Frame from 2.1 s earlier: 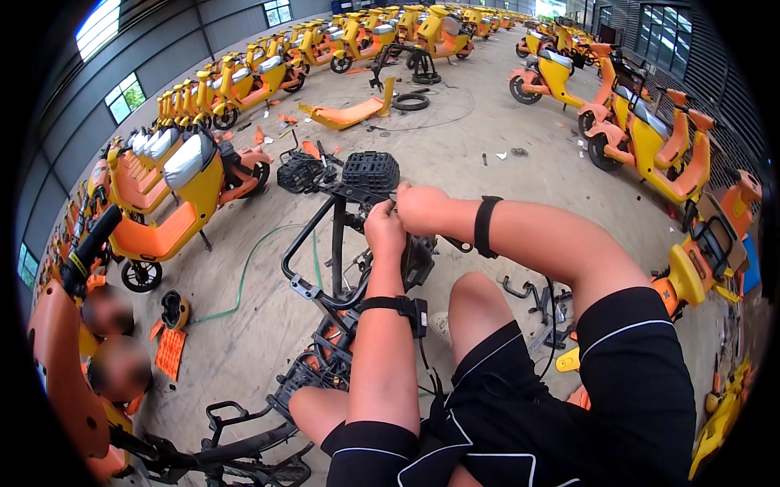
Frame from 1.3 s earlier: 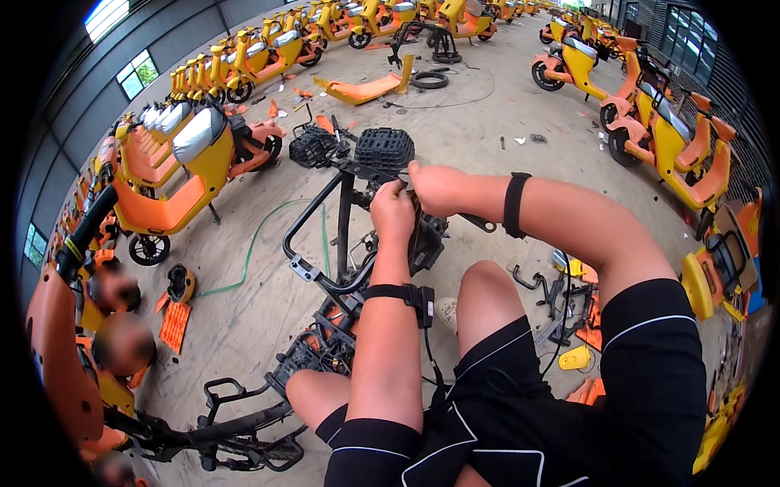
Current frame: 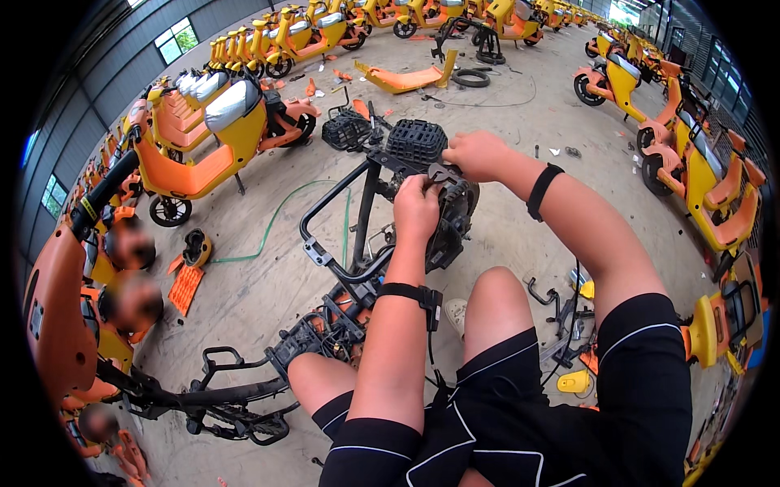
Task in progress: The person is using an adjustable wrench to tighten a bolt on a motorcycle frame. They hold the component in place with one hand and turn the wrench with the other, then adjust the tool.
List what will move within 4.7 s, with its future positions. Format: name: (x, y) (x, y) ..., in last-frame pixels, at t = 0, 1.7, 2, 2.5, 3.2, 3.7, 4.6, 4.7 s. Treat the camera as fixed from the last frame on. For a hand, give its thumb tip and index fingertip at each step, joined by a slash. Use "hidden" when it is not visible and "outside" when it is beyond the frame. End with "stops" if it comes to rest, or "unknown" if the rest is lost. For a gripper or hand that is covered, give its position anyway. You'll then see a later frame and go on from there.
black adjustable wrench: (444, 173) (418, 185) (461, 191) (478, 160) (458, 177) (437, 195) (473, 165) (460, 159)
left hand: (438, 184)/(431, 183) (429, 180)/(436, 180) (441, 186)/(439, 184) (444, 185)/(439, 185) (440, 187)/(432, 171) (446, 186)/(449, 186) (442, 184)/(437, 184) (440, 185)/(434, 185)
right hand: (461, 166)/(454, 158) (425, 243)/(413, 227) (492, 229)/(485, 209) (503, 155)/(505, 155) (378, 177)/(379, 175) (451, 257)/(437, 243) (498, 149)/(493, 144) (471, 133)/(469, 133)

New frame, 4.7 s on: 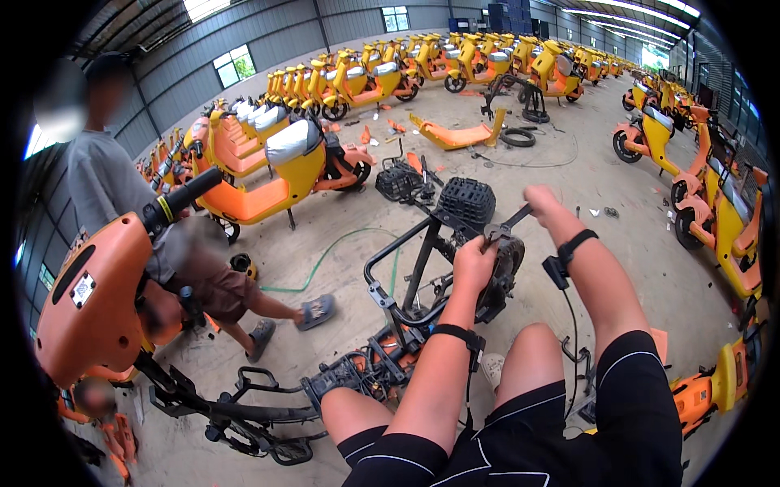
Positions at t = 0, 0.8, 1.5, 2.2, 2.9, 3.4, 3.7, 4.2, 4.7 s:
black adjustable wrench: (513, 220) (480, 243) (529, 246) (507, 267) (478, 292) (566, 237) (534, 299) (538, 307) (533, 305)
left hand: (496, 244)/(490, 244) (505, 249)/(498, 246) (501, 245)/(496, 242) (500, 243)/(496, 245) (478, 239)/(487, 247) (492, 246)/(489, 244) stops
right hand: (524, 196)/(523, 196) (441, 286)/(439, 272) (559, 257)/(563, 245) (454, 221)/(449, 212) (486, 279)/(474, 267) (553, 238)/(550, 231) (524, 300)/(522, 296) (526, 309)/(524, 303) (522, 309)/(522, 303)

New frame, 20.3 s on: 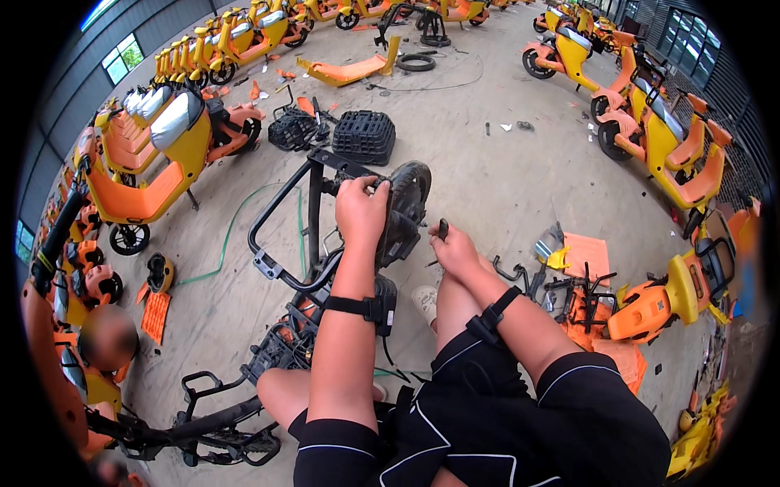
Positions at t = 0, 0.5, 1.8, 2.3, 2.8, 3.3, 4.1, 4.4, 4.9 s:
left hand: (386, 185)/(373, 181) (385, 183)/(379, 178) (375, 184)/(368, 178) (380, 182)/(371, 179) (382, 183)/(372, 180) (382, 183)/(373, 180) (380, 177)/(373, 185) (367, 172)/(364, 185) (346, 172)/(352, 175)

